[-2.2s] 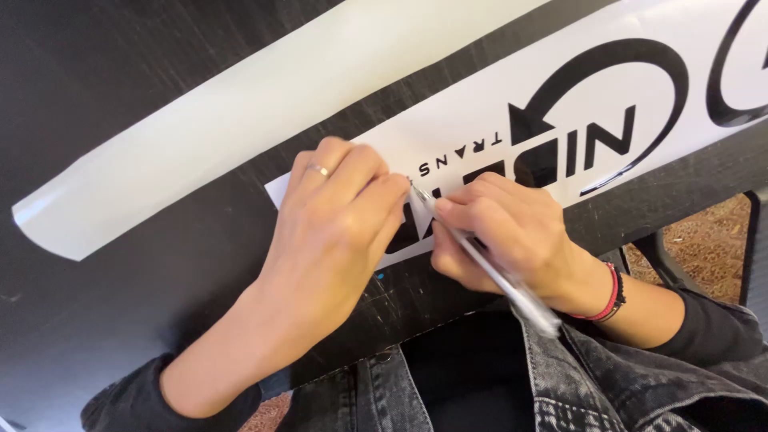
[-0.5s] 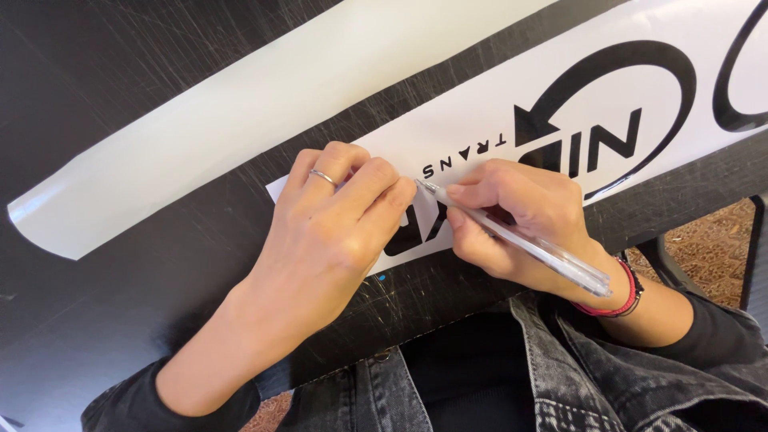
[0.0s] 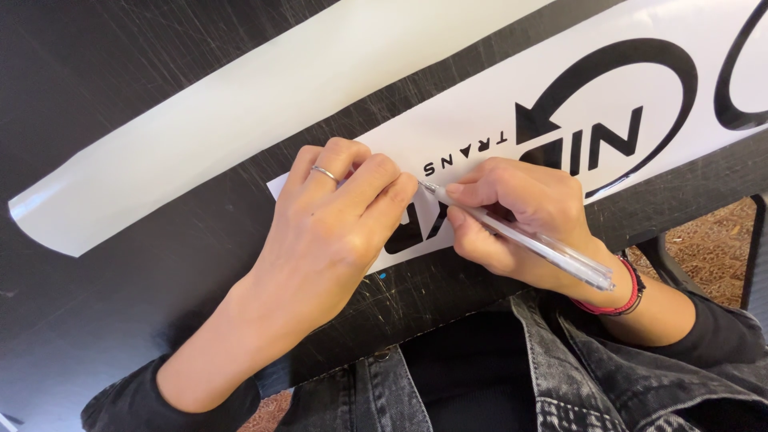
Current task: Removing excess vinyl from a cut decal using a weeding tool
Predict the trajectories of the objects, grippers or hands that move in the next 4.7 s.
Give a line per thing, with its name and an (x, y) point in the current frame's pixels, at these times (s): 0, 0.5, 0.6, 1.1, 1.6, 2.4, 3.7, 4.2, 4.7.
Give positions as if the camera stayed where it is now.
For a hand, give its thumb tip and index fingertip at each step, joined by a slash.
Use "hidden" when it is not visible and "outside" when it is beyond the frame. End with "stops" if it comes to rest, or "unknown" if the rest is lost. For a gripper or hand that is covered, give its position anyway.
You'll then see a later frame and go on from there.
clear pen-style weeding tool: (518, 235) (523, 235) (528, 235) (500, 234) (573, 220) (533, 231) (513, 233) (519, 231) (508, 235)
left hand: (373, 174)/(395, 191) (379, 173)/(396, 147) (375, 171)/(389, 132) (396, 192)/(409, 174) (334, 197)/(376, 202) (365, 177)/(414, 173) unknown
right hand: (453, 208)/(459, 202) (456, 212)/(464, 205) (460, 216)/(469, 203) (442, 208)/(446, 201) (493, 197)/(498, 192) (460, 206)/(469, 204) (452, 205)/(460, 204) (455, 202)/(464, 200) (444, 207)/(455, 205)

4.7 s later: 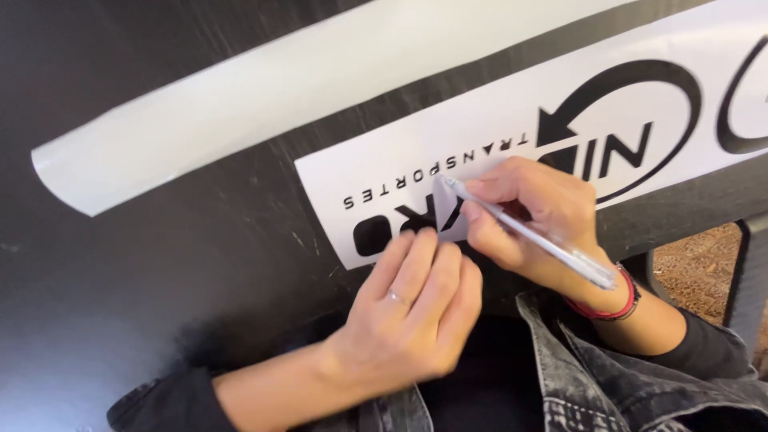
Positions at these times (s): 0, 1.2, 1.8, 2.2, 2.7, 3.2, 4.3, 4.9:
left hand: (470, 293)/(466, 270) (429, 184)/(421, 198) (438, 232)/(411, 226) (433, 232)/(410, 221) stops

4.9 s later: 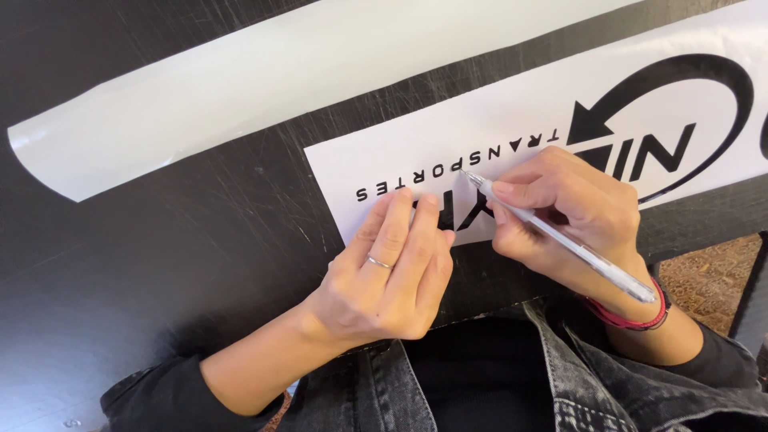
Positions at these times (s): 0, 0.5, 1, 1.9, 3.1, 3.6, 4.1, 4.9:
clear pen-style weeding tool: (560, 236) (560, 237) (557, 238) (625, 206) (621, 211) stops
left hand: (457, 239)/(434, 227) (455, 237)/(435, 217) (444, 224)/(437, 221) (493, 213)/(487, 208) (517, 200)/(502, 199) (518, 201)/(498, 206) (518, 201)/(499, 207) (515, 207)/(507, 201)
right hand: (491, 193)/(504, 201) (493, 188)/(508, 204) (493, 189)/(506, 202) (556, 169)/(562, 161) (542, 173)/(567, 173) stops

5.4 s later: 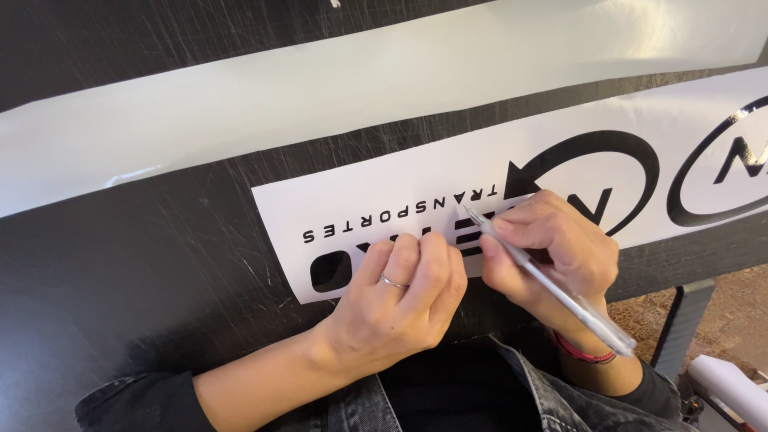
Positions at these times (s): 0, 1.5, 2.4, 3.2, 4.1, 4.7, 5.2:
clear pen-style weeding tool: (547, 278) (554, 282) stops
left hand: (447, 261)/(447, 246) (462, 257)/(457, 251) (462, 262)/(455, 256) stops

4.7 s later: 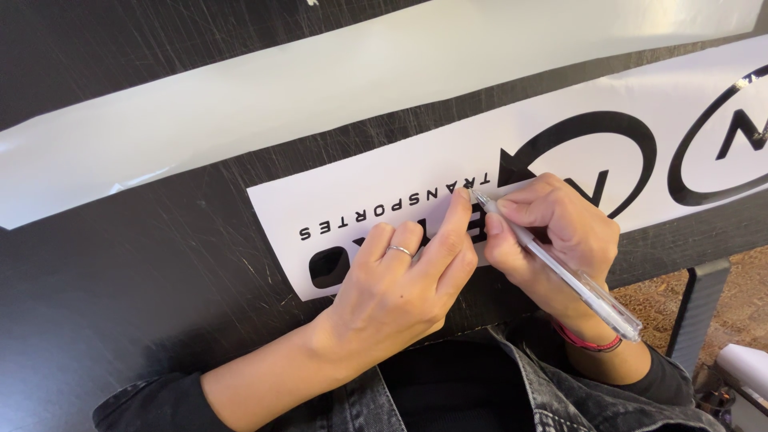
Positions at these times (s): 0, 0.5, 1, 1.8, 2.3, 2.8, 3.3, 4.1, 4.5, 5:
clear pen-style weeding tool: (556, 263) (554, 263) (588, 257) (540, 271) (537, 270) (551, 274) (546, 268) (550, 266) (552, 262) (579, 253)
left hand: (449, 247)/(446, 246) (450, 251)/(447, 247) (441, 243)/(442, 243) (447, 223)/(463, 184) (450, 213)/(468, 182) (456, 209)/(467, 182) (452, 208)/(466, 182) (455, 206)/(467, 182) (456, 205)/(466, 183) (470, 234)/(450, 198)
right hand: (488, 215)/(508, 219) (487, 213)/(506, 218) (540, 209)/(562, 197) (484, 203)/(510, 226) (485, 203)/(511, 226) (493, 203)/(520, 226) (492, 200)/(515, 225) (492, 196)/(516, 220) (491, 194)/(515, 214) (508, 202)/(538, 215)

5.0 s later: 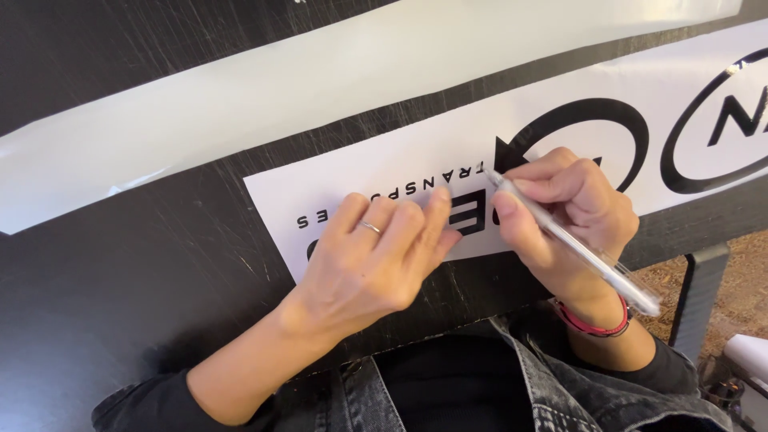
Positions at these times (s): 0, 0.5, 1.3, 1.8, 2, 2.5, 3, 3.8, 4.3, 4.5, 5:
clear pen-style weeding tool: (571, 241) (569, 260) (549, 255) (550, 253) (552, 253) (543, 261) (545, 261) (581, 253) (730, 252) (668, 250) (409, 317)
left hand: (463, 226)/(442, 191) (424, 209)/(421, 215) (419, 205)/(425, 208) (444, 229)/(438, 240) (455, 223)/(439, 237) (427, 261)/(419, 267) (435, 274)/(426, 281) (433, 274)/(445, 260) (431, 267)/(436, 272) (422, 310)/(417, 307) (312, 323)/(311, 301)
right hand: (500, 193)/(530, 205) (485, 218)/(509, 229) (488, 191)/(513, 214) (496, 187)/(512, 211) (492, 187)/(511, 211) (486, 197)/(511, 219) (486, 201)/(510, 220) (509, 195)/(533, 206) (716, 197)/(687, 206) (647, 191)/(667, 193) (355, 283)/(362, 284)

